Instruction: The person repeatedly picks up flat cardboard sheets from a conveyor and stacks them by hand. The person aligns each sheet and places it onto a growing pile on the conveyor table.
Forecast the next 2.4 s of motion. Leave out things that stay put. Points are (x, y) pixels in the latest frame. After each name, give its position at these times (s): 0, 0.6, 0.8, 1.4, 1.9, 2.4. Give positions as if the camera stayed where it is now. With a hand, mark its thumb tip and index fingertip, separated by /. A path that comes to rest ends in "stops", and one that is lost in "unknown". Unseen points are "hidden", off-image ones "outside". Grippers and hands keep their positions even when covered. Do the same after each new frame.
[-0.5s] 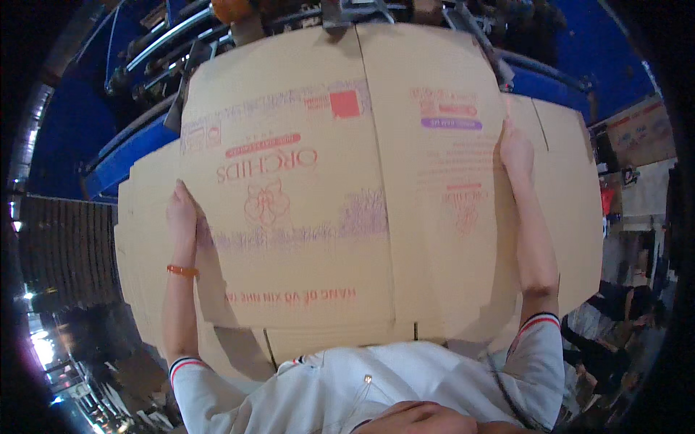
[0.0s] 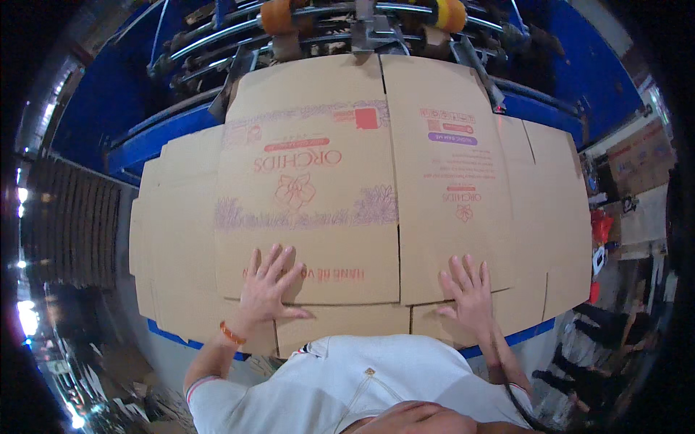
folded cardboard box with ORCHIDS print: (364, 174) (334, 51) stops
plain brown slotted cardboard sheet: (543, 212) (543, 212) (300, 232) (309, 229) (345, 198) (364, 209)
left hand: (308, 311)/(303, 265) (197, 174)/(180, 166) (159, 231)/(155, 239) (90, 245)/(76, 228) (161, 299)/(139, 281) (187, 266)/(182, 258)
right hand: (436, 313)/(444, 270) (460, 159)/(473, 135) (462, 186)/(471, 169) (465, 239)/(474, 223) (563, 306)/(555, 299) (561, 316)/(573, 300)

